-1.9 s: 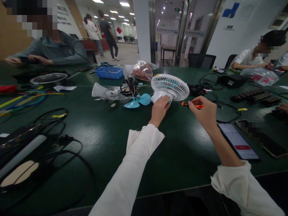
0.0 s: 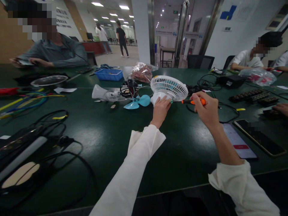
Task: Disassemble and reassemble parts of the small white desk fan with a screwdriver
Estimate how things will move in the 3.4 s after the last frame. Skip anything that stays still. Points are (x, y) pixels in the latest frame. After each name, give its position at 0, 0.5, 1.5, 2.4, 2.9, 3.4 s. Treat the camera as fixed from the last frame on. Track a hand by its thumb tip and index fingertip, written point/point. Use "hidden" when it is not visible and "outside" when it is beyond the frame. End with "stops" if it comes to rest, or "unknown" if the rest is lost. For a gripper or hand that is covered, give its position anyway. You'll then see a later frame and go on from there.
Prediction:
small white desk fan: (167, 91) (166, 91) (166, 91) (167, 91) (168, 99) (164, 109)
orange and black screwdriver: (189, 102) (197, 108) (188, 110) (193, 115) stops
small teal fan knob: (171, 101) (175, 113) (184, 135) stops
left hand: (170, 104)/(173, 101) (178, 114)/(181, 114) (176, 114)/(180, 112) (167, 105)/(156, 96) (166, 115)/(155, 105) (163, 128)/(150, 119)
right hand: (194, 96)/(191, 100) (203, 101)/(201, 105) (191, 111)/(190, 108) (178, 117)/(179, 117) (177, 118)/(180, 118) (178, 125)/(179, 124)

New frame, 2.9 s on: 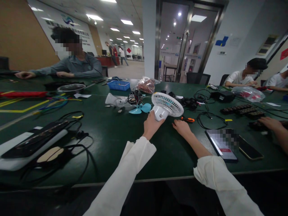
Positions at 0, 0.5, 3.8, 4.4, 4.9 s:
small white desk fan: (165, 107) (161, 114) (161, 119) (159, 116) (158, 114)
left hand: (163, 120)/(155, 111) (160, 129)/(150, 121) (161, 138)/(151, 125) (159, 139)/(152, 125) (159, 134)/(154, 119)
right hand: (173, 124)/(176, 124) (173, 129)/(174, 129) (196, 111)/(193, 104) (181, 108)/(182, 104) (181, 109)/(179, 107)

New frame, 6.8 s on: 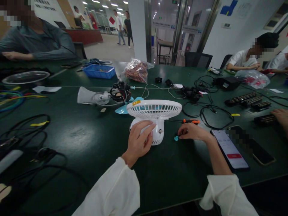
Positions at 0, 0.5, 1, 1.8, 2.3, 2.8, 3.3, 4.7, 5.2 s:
small teal fan knob: (176, 138) (176, 138) (176, 138) (176, 138) (176, 138) (177, 135) (172, 129) (167, 132) (167, 130)
left hand: (149, 134)/(156, 126) (149, 135)/(155, 127) (153, 137)/(159, 129) (154, 136)/(161, 130) stops
right hand: (180, 138)/(178, 137) (179, 136)/(178, 136) (179, 137)/(178, 136) (181, 139)/(179, 137) (182, 144)/(174, 136) (178, 140)/(176, 136) (172, 137)/(171, 130) (168, 133)/(169, 132) (168, 131)/(168, 131)

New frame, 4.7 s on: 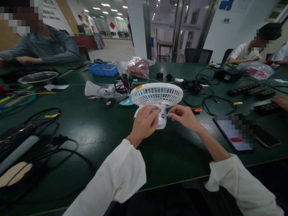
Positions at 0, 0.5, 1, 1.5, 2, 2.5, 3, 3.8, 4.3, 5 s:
left hand: (156, 118)/(162, 112) (157, 118)/(162, 112) (157, 118)/(163, 112) (159, 119)/(165, 111) (162, 121)/(167, 110) stops
right hand: (168, 116)/(169, 116) (169, 114)/(169, 114) (166, 116)/(167, 113) (170, 110)/(170, 109) (182, 126)/(180, 124) (178, 118)/(175, 118) (173, 118)/(171, 113) (169, 117)/(170, 116) stops

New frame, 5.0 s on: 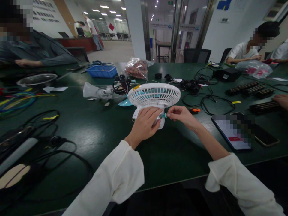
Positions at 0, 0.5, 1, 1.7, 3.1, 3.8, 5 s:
orange and black screwdriver: (194, 110) (194, 110) (187, 110) (191, 103) (190, 101) (190, 101) (192, 102)
right hand: (167, 116)/(169, 116) (171, 112)/(172, 112) (191, 110)/(188, 106) (196, 102)/(195, 100) (197, 94)/(197, 91) (197, 95)/(198, 88) (200, 94)/(199, 91)

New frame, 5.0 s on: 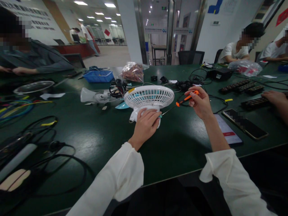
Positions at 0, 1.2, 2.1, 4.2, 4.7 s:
right hand: (190, 94)/(190, 91) (190, 93)/(185, 101) (188, 96)/(185, 102) (186, 99)/(185, 98) (187, 96)/(184, 102)

